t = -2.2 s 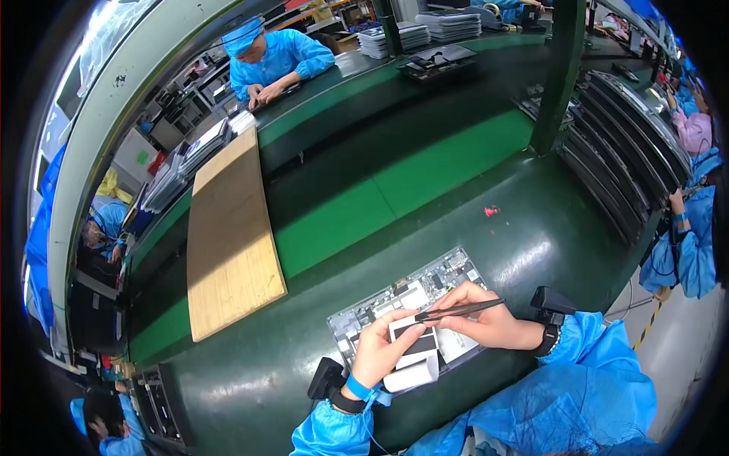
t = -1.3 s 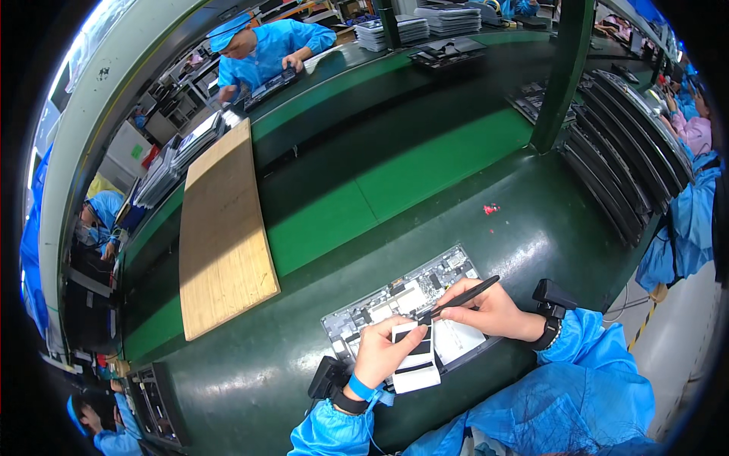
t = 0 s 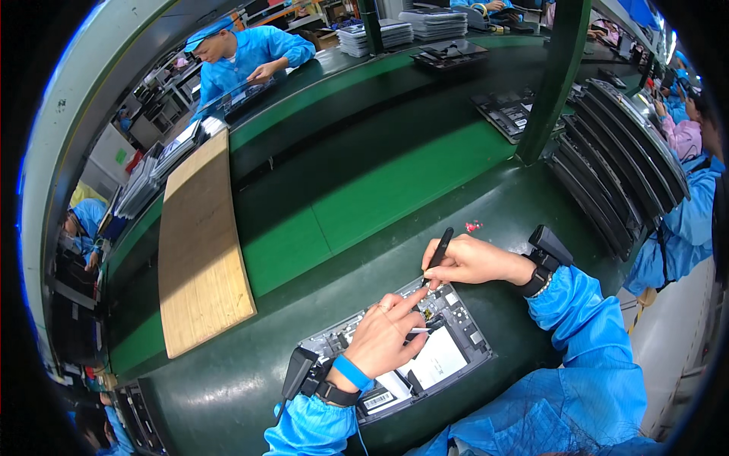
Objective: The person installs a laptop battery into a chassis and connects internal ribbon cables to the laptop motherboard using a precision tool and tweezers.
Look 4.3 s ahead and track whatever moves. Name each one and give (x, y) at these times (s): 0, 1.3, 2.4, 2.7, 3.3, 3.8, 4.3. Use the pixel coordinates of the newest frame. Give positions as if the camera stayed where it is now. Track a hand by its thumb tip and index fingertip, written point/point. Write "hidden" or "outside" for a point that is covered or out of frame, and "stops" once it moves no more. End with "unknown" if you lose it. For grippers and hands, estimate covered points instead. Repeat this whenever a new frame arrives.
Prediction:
black tweezers: (439, 254) (430, 336) (394, 315) (395, 311) (386, 316) (503, 308) hidden
white backing strip with black stickers: (396, 376) (382, 397) (348, 400) (343, 400) (345, 402) (326, 422) (238, 410)
open laptop chassis with battery: (399, 348) (399, 348) (399, 348) (399, 348) (399, 348) (399, 348) (258, 290)
left hand: (423, 336)/(418, 329) (390, 368)/(390, 363) (357, 358)/(352, 355) (349, 362)/(344, 355) (355, 361)/(350, 357) (326, 401)/(324, 391) (208, 402)/(201, 377)
right hand: (432, 275)/(429, 267) (410, 359)/(401, 345) (373, 327)/(382, 318) (371, 322)/(381, 317) (364, 325)/(379, 317) (493, 315)/(492, 306) (308, 261)/(310, 270)

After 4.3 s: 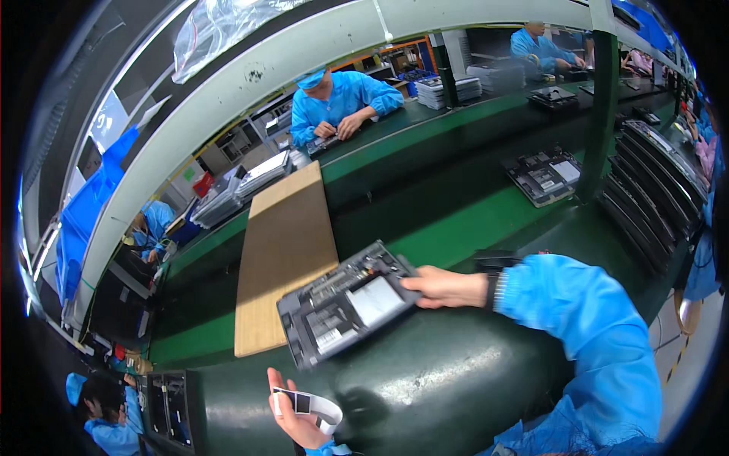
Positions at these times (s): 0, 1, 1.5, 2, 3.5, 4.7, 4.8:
black tweezers: hidden hidden (524, 225) (565, 280) (530, 313) (528, 316) (539, 308)
white backing strip with black stickers: (312, 407) (491, 250) (434, 373) (447, 406) (466, 385) (469, 392) (468, 393)
open laptop chassis with battery: (347, 303) (341, 137) stops
open laptop chassis with battery: (544, 177) (529, 184) (473, 255) (489, 335) stops
left hand: (283, 395)/(279, 373) (490, 221)/(491, 224) (433, 346)/(430, 329) (450, 388)/(446, 381) (478, 361)/(478, 359) (488, 362)/(487, 355) (489, 361)/(488, 355)
right hand: (403, 278)/(402, 288) (564, 170)/(569, 167) (521, 230)/(523, 228) (547, 290)/(544, 308) (511, 333)/(508, 326) (508, 322)/(516, 318) (521, 313)/(522, 310)

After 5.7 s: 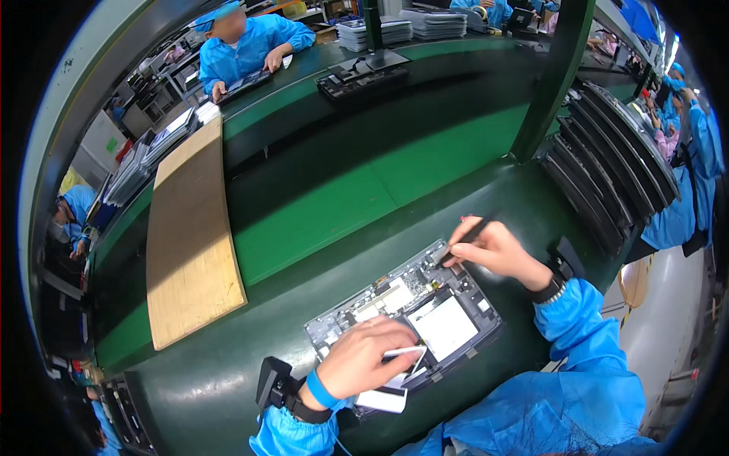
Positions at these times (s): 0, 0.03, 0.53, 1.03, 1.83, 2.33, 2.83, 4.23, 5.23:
black tweezers: (465, 241) (460, 237) (448, 225) (446, 227) (404, 334) (410, 330) (406, 345) (403, 350) (419, 316)
white backing strip with black stickers: (387, 388) (389, 381) (403, 353) (404, 348) (377, 390) (372, 387) (373, 386) (374, 385) (367, 392)
left hand: (413, 353)/(408, 348) (418, 348)/(412, 343) (429, 312)/(420, 309) (431, 306)/(421, 300) (376, 359)/(368, 343) (378, 355)/(377, 353) (380, 354)/(376, 347) (381, 355)/(379, 349) (376, 353)/(375, 345)
right hand: (455, 253)/(453, 250) (451, 246)/(449, 244) (437, 243)/(435, 240) (436, 241)/(434, 237) (390, 359)/(386, 335) (394, 347)/(400, 338) (392, 358)/(395, 352) (391, 363)/(391, 356) (406, 335)/(397, 323)

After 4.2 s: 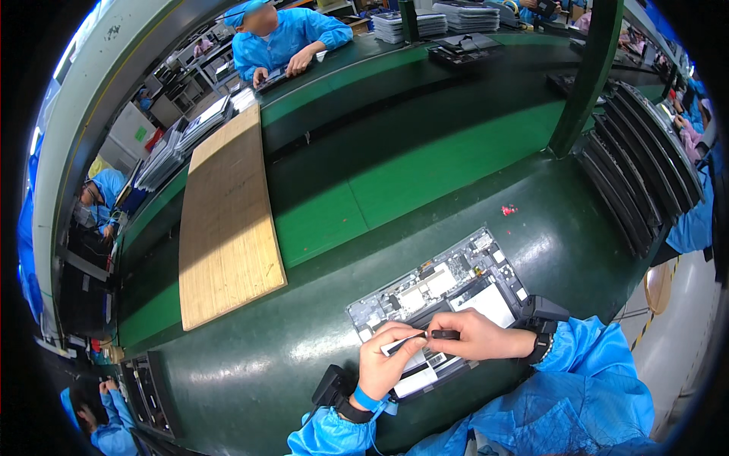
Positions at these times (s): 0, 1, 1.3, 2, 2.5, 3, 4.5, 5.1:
black tweezers: (443, 335) (462, 301) (465, 303) (457, 267) (451, 272) (439, 276) hidden hidden
white backing strip with black stickers: (412, 369) (404, 376) (405, 375) (377, 367) (373, 366) (373, 368) (280, 376) (314, 356)
open laptop chassis with battery: (439, 304) (439, 304) (439, 304) (439, 304) (439, 304) (439, 304) (275, 230) (243, 158)
left hand: (421, 340)/(420, 333) (415, 337)/(415, 330) (414, 336)/(415, 330) (401, 327)/(396, 321) (397, 327)/(395, 320) (393, 329)/(389, 321) (253, 355)/(255, 339) (303, 334)/(305, 329)
right hand: (430, 348)/(431, 341) (448, 319)/(440, 308) (449, 321)/(440, 312) (429, 280)/(439, 274) (429, 283)/(438, 275) (416, 285)/(427, 281) (323, 202)/(324, 212) (447, 166)/(444, 156)

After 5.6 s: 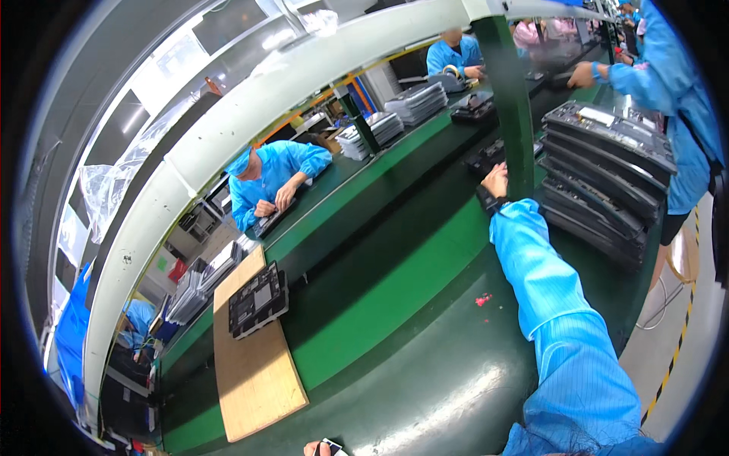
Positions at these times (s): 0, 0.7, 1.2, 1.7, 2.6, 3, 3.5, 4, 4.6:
black tweezers: hidden hidden hidden hidden (439, 355) (437, 350) (438, 348) (436, 350) (506, 269)
white backing strip with black stickers: (333, 449) (374, 428) (396, 325) outside (417, 455) stops
open laptop chassis with battery: (493, 158) (460, 202) (415, 250) (413, 368) (414, 414) stops
left hand: (330, 445)/(327, 442) (364, 408)/(365, 404) (379, 299)/(385, 296) (386, 449)/(390, 448) (432, 425)/(434, 419) (432, 426)/(433, 419) unknown
right hand: (491, 182)/(492, 172) (444, 242)/(444, 235) (454, 217)/(462, 212) (484, 318)/(495, 315) (433, 365)/(426, 357) (427, 362)/(427, 356) (425, 361)/(427, 357) (424, 363)/(427, 361) (498, 273)/(500, 271)

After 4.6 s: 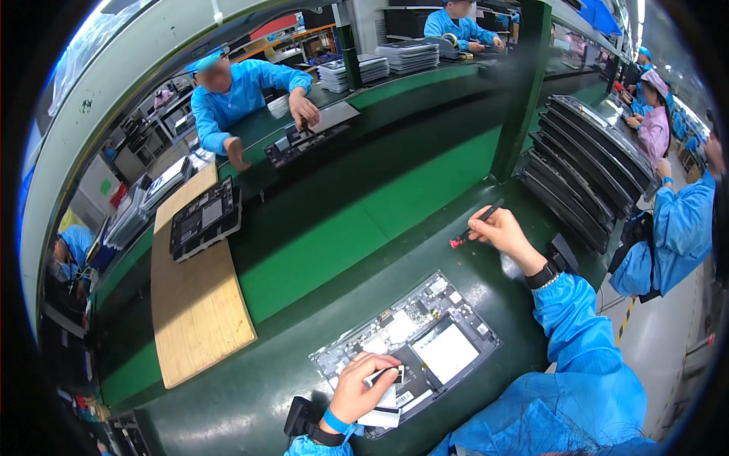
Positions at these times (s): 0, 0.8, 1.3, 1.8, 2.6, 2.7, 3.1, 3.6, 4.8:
black tweezers: (478, 222) (434, 321) (439, 326) (455, 327) (456, 326) (464, 317) (449, 328) (458, 322) (442, 260)
white backing strip with black stickers: (383, 405) (390, 392) (391, 394) (391, 407) (394, 411) (393, 411) (392, 399) (395, 397) (408, 374)
left hand: (396, 373)/(395, 370) (396, 361)/(394, 354) (393, 363)/(393, 360) (405, 374)/(404, 368) (407, 375)/(406, 368) (411, 371)/(409, 364) (402, 368)/(401, 362) (403, 369)/(403, 362) (432, 334)/(427, 327)
right hand: (471, 223)/(471, 223) (422, 339)/(412, 328) (424, 345)/(418, 335) (431, 336)/(441, 329) (435, 331)/(442, 322) (445, 323)/(447, 314) (434, 346)/(427, 336) (444, 335)/(438, 328) (435, 274)/(434, 270)

